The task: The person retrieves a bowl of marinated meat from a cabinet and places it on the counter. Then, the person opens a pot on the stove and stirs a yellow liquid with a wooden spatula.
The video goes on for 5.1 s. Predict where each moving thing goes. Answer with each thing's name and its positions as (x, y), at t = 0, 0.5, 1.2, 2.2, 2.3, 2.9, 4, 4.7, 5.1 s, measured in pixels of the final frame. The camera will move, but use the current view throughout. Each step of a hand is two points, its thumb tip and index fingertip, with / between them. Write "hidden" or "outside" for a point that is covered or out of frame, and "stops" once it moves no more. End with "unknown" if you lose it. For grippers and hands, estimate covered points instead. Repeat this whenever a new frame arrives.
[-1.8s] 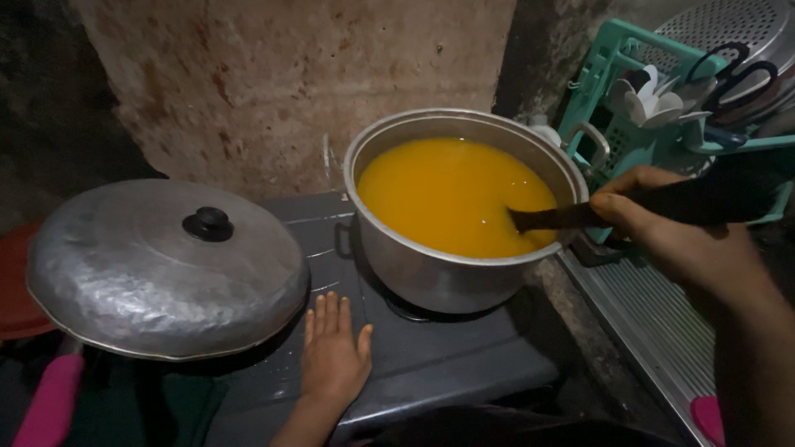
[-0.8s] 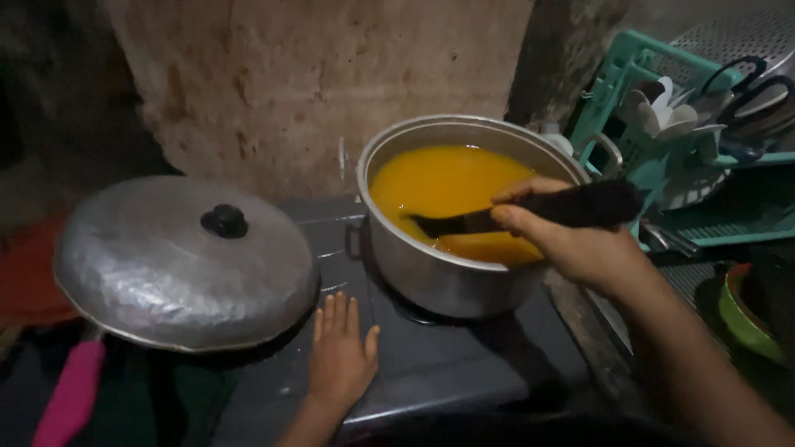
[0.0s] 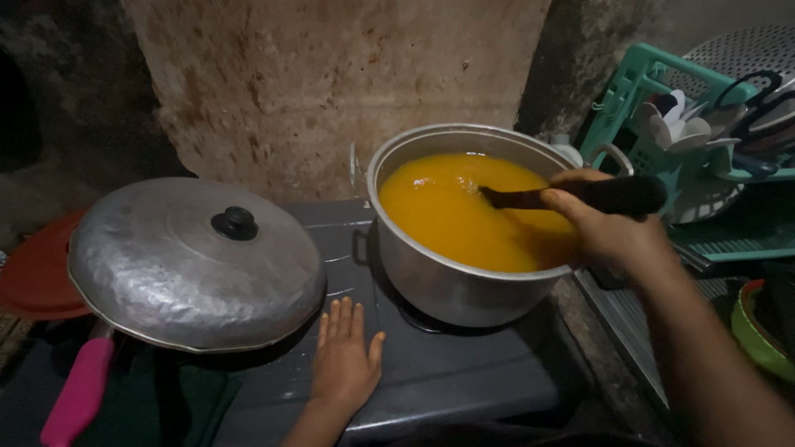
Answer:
dark wooden spatula: (565, 197) (659, 223) (608, 235) (569, 222) (579, 219) (648, 208) (568, 198) (538, 230) (553, 241)
right hand: (552, 198)/(558, 188) (629, 215)/(633, 214) (574, 221)/(578, 225) (554, 222)/(555, 214) (564, 217)/(565, 209) (673, 188)/(639, 186) (571, 185)/(562, 191) (535, 230)/(526, 234) (558, 237)/(549, 235)

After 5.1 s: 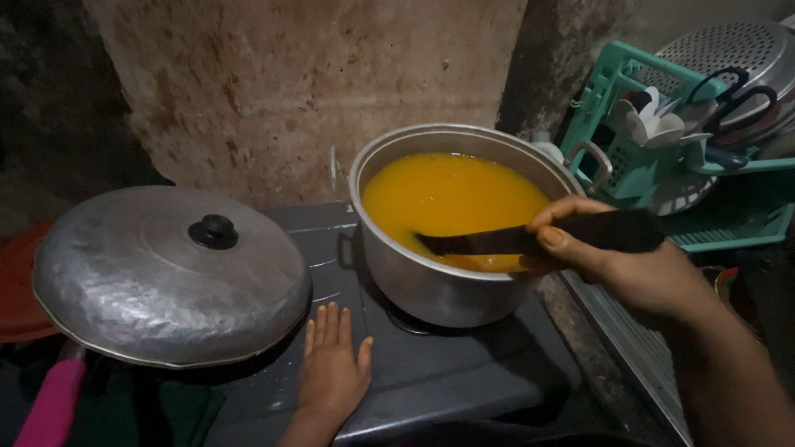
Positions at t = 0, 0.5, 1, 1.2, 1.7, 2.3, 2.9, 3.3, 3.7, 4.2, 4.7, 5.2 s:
dark wooden spatula: (537, 237) (555, 225) (590, 214) (598, 214) (571, 215) (517, 224) (519, 226) (556, 221) (591, 215) (601, 221) (561, 231) (519, 245)
right hand: (541, 233)/(532, 231) (556, 223)/(549, 214) (582, 216)/(581, 205) (592, 217)/(589, 207) (569, 212)/(561, 212) (509, 221)/(502, 222) (515, 225)/(514, 225) (554, 223)/(549, 210) (583, 217)/(586, 207) (594, 218)/(591, 215) (551, 229)/(548, 226) (511, 239)/(506, 243)

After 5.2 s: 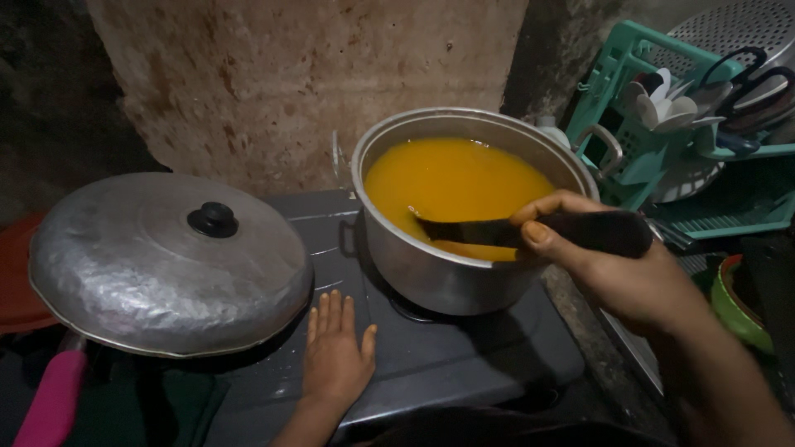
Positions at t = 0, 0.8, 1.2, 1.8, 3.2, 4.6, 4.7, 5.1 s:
dark wooden spatula: (528, 232) (562, 221) (598, 214) (606, 209) (516, 223) (608, 198) (612, 199) (598, 206)
right hand: (520, 226)/(513, 230) (563, 218)/(562, 216) (594, 208)/(590, 207) (597, 215)/(599, 202) (503, 220)/(505, 219) (601, 196)/(605, 183) (604, 200)/(607, 189) (594, 203)/(590, 204)

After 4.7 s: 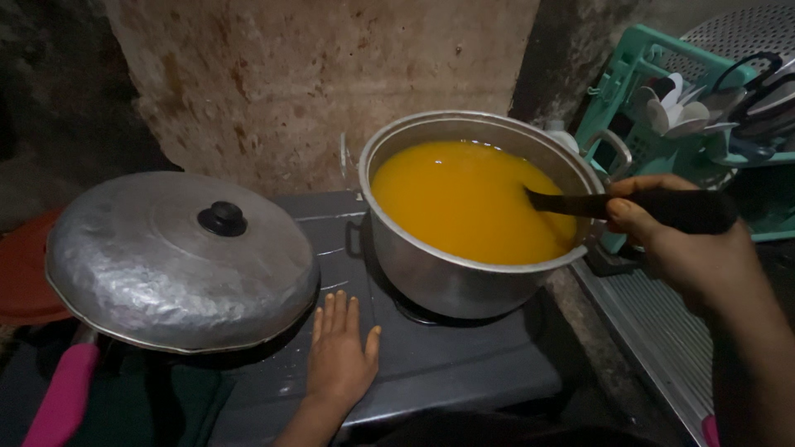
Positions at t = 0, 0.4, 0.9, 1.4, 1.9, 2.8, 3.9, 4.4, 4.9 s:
dark wooden spatula: (624, 207) (610, 214) (566, 228) (547, 238) (556, 242) (649, 216) (570, 243) (549, 256) (548, 238)
right hand: (616, 208)/(619, 197) (605, 211)/(601, 212) (559, 221)/(559, 222) (545, 227)/(541, 232) (535, 231)/(540, 238) (625, 218)/(633, 214) (546, 214)/(553, 238) (552, 252)/(534, 239) (550, 242)/(544, 221)

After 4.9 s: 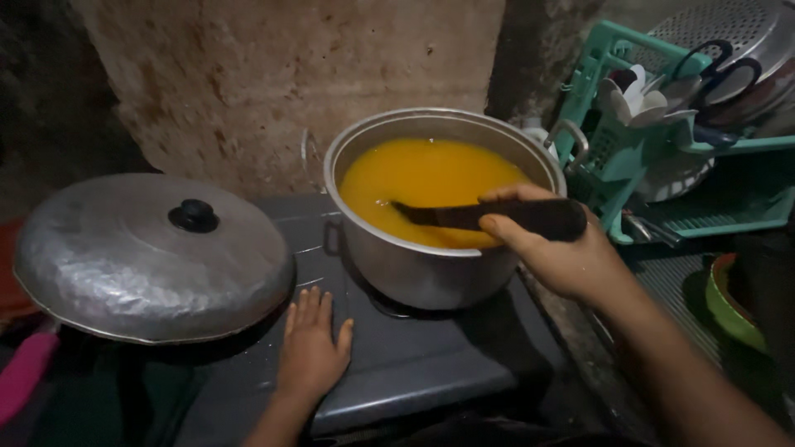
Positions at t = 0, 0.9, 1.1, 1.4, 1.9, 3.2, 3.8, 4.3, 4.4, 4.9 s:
dark wooden spatula: (488, 217) (546, 191) (554, 193) (544, 197) (506, 210) (546, 219) (567, 207) (531, 206) (524, 206) (489, 225)
right hand: (487, 220)/(486, 202) (543, 192)/(542, 176) (549, 196)/(548, 181) (537, 198)/(539, 187) (494, 212)/(496, 205) (539, 219)/(538, 210) (558, 216)/(559, 202) (522, 210)/(527, 199) (511, 212)/(517, 198) (479, 229)/(474, 215)

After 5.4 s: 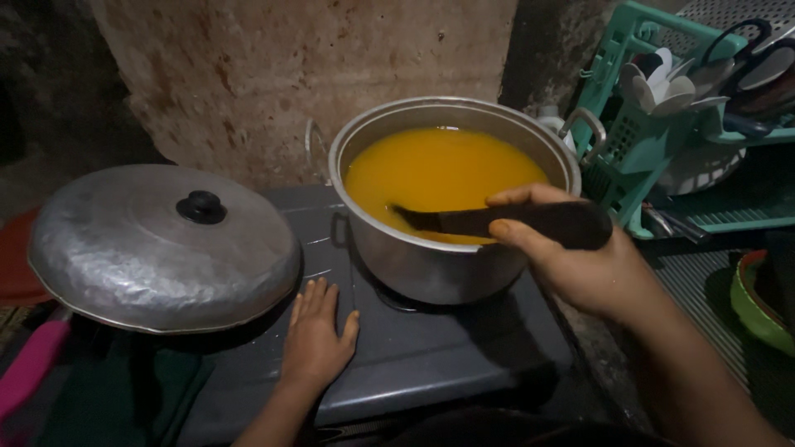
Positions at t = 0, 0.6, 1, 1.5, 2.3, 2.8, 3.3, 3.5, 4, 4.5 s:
dark wooden spatula: (499, 222) (509, 193) (557, 184) (581, 184) (527, 214) (509, 225) (526, 218) (549, 210) (589, 197) (585, 197)
right hand: (495, 226)/(487, 211) (503, 201)/(507, 181) (554, 193)/(557, 172) (576, 192)/(580, 179) (517, 219)/(518, 207) (498, 228)/(498, 217) (525, 215)/(528, 207) (544, 204)/(543, 195) (579, 201)/(578, 186) (571, 203)/(578, 192)

